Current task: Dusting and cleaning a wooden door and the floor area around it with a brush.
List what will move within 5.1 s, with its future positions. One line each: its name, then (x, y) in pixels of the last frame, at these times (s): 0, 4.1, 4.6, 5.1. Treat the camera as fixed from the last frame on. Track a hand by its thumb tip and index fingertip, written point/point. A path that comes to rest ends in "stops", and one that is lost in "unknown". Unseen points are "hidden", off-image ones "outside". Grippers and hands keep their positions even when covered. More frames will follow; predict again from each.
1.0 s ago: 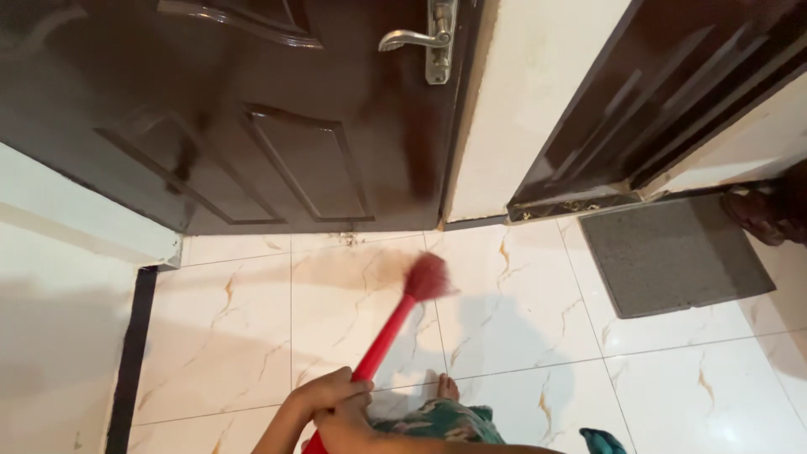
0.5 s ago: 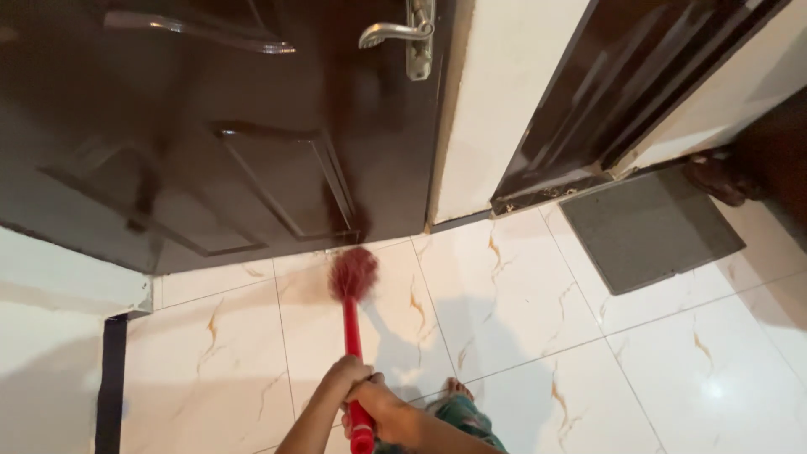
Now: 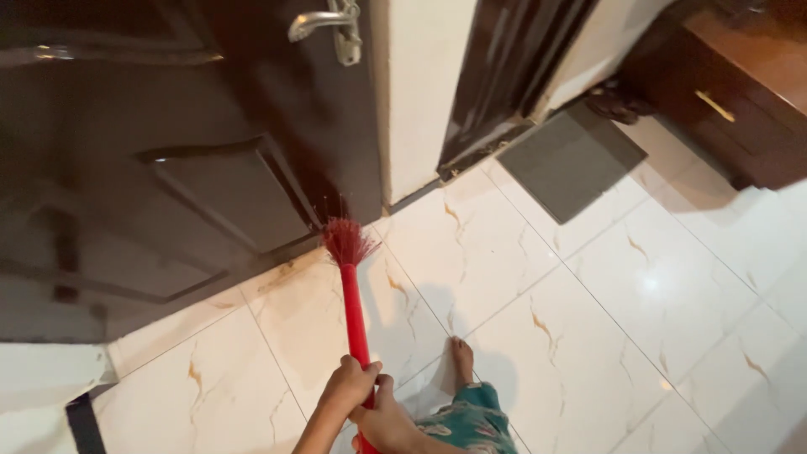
red long-handled bristle brush: (354, 319) (326, 401) (268, 387) (266, 419)
left hand: (378, 363)/(354, 370) (332, 444)/(321, 447) (299, 422)/(291, 438) (299, 399)/(316, 397)

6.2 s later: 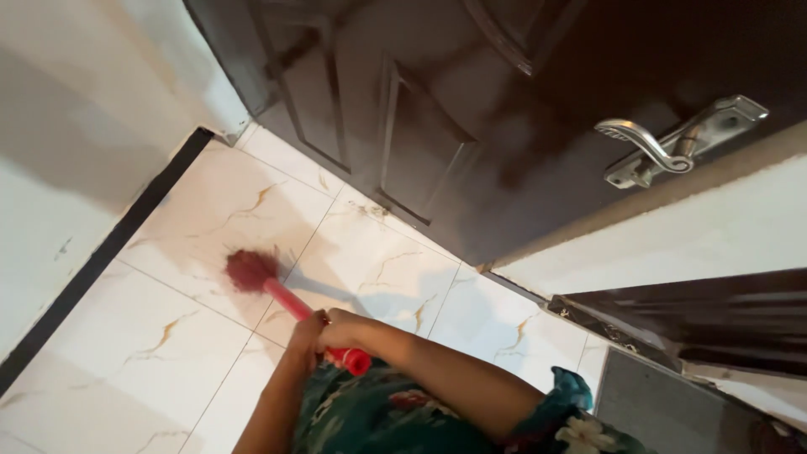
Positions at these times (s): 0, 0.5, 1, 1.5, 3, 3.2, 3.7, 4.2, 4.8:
red long-handled bristle brush: (293, 304) (354, 274) (305, 300) (322, 283) (169, 389) (178, 368) (168, 335) (134, 431) (159, 350)
left hand: (327, 319)/(334, 324) (376, 295)/(373, 310) (341, 306)/(346, 326) (338, 301)/(342, 321) (215, 350)/(230, 359) (229, 371)/(240, 375) (193, 357)/(207, 372) (188, 408)/(207, 414) (194, 370)/(205, 391)
right hand: (318, 345)/(325, 324) (353, 337)/(368, 313) (336, 348)/(338, 311) (323, 344)/(338, 315) (197, 406)/(206, 402) (185, 408)/(194, 405) (161, 417)/(187, 370) outside/(184, 433) (165, 436)/(196, 381)

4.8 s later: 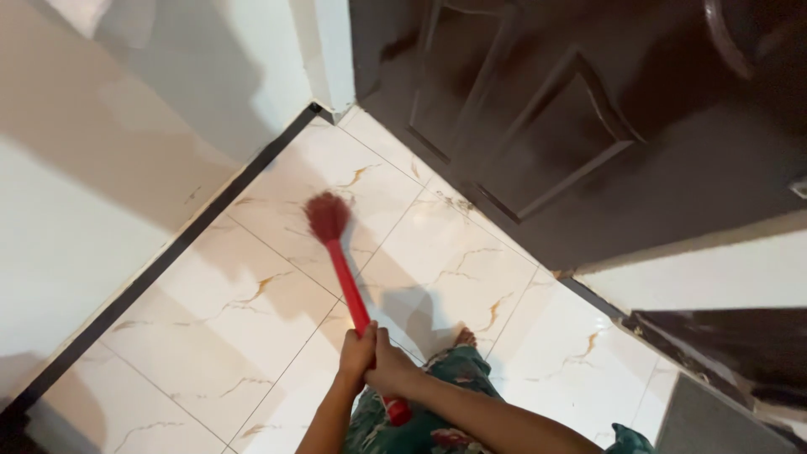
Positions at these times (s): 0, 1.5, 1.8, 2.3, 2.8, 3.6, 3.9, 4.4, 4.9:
red long-handled bristle brush: (352, 295) (225, 387) (217, 447) (253, 347) (210, 327) (313, 209) (258, 224) (308, 199) (281, 157)
left hand: (373, 320)/(375, 342) (275, 378)/(282, 398) (266, 409)/(281, 416) (287, 373)/(286, 380) (260, 344)/(264, 362) (319, 239)/(323, 256) (284, 253)/(289, 273) (318, 237)/(312, 254) (295, 205)/(279, 216)
right hand: (366, 372)/(384, 330) (292, 423)/(289, 388) (271, 453)/(272, 443) (247, 408)/(280, 376) (245, 386)/(259, 353) (304, 264)/(321, 239) (282, 275)/(292, 255) (286, 231)/(309, 231) (263, 197)/(289, 195)

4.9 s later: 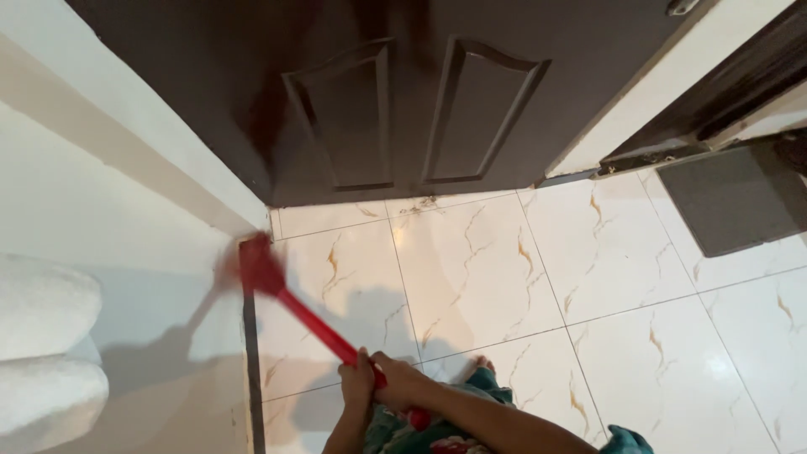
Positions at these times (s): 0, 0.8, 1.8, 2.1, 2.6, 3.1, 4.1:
red long-handled bristle brush: (322, 330) (404, 288) (642, 308) (727, 389) (606, 357) (685, 292) (764, 248)
left hand: (364, 347)/(358, 365) (427, 317)/(421, 333) (631, 341)/(598, 333) (668, 402)/(651, 375) (578, 379)/(571, 367) (662, 327)/(632, 308) (719, 279)/(676, 265)
right hand: (371, 387)/(376, 356) (430, 355)/(444, 330) (636, 357)/(645, 354) (684, 367)/(684, 374) (584, 372)/(586, 377) (644, 331)/(652, 334) (756, 277)/(764, 275)

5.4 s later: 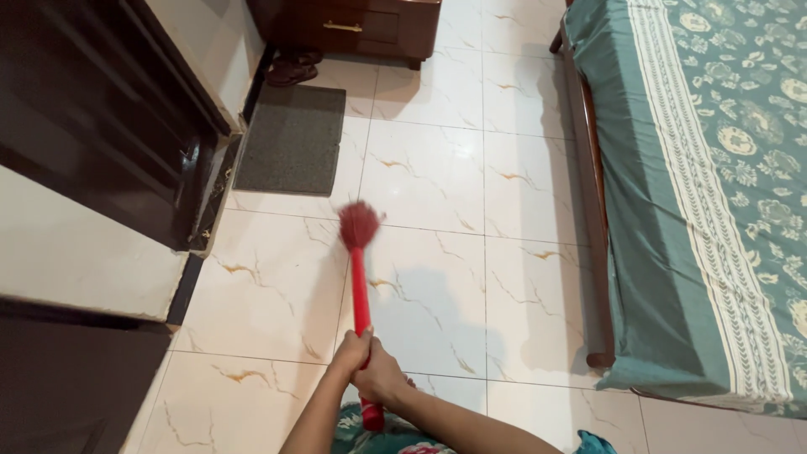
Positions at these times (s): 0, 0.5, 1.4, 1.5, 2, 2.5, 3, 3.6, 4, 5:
red long-handled bristle brush: (361, 303) (307, 368) (261, 331) (238, 332) (221, 288) (267, 301) (278, 238) (331, 267) (302, 231) (331, 275)
left hand: (369, 327)/(358, 339) (341, 363)/(348, 381) (291, 343)/(297, 362) (274, 344)/(282, 364) (255, 310)/(246, 327) (290, 319)/(293, 334) (302, 260)/(285, 274) (361, 276)/(363, 289) (331, 257)/(314, 274) (348, 311)/(334, 323)
right hand: (349, 368)/(370, 340) (340, 393)/(346, 386) (251, 368)/(278, 339) (241, 370)/(263, 342) (216, 352)/(237, 321) (267, 351)/(282, 334) (279, 285)/(301, 266) (340, 301)/(362, 272) (320, 277)/(331, 258) (322, 333)/(346, 319)

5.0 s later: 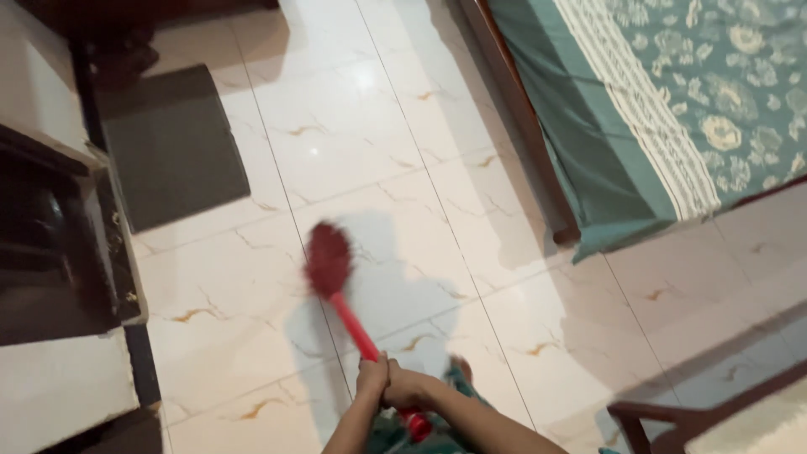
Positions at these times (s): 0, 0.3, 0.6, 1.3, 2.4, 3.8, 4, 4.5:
red long-handled bristle brush: (353, 325) (340, 313) (429, 258) (399, 220) (308, 246) (228, 218) (229, 254) (250, 307)
left hand: (383, 351)/(372, 367) (376, 333)/(357, 348) (434, 285)/(418, 290) (430, 242)/(434, 259) (344, 247)/(353, 265) (260, 228)/(272, 245) (268, 251)/(284, 260) (279, 291)/(300, 294)
right hand: (379, 397)/(392, 367) (377, 383)/(374, 350) (415, 318)/(431, 297) (430, 225)/(434, 210) (352, 241)/(349, 234) (251, 249)/(251, 232) (269, 263)/(267, 254) (302, 286)/(290, 281)

